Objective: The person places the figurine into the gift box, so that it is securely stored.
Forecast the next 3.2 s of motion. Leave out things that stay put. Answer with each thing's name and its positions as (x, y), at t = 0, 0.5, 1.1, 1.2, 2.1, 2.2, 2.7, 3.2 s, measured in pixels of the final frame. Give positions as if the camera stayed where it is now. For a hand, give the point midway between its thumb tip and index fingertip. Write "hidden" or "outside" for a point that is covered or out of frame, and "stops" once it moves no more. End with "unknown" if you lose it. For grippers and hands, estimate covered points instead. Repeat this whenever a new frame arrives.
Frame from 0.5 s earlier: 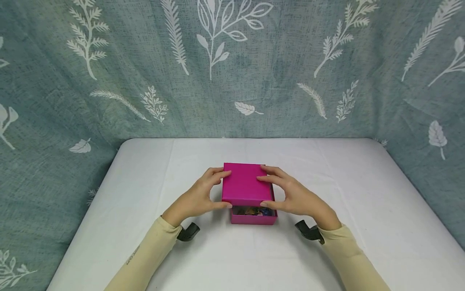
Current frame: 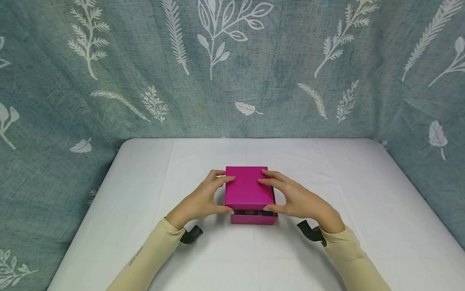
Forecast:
magenta gift box lid: (249, 187) (253, 189) (255, 195) stops
left hand: (240, 192) (244, 195) (246, 201) stops
right hand: (266, 193) (271, 195) (273, 201) (273, 202) stops

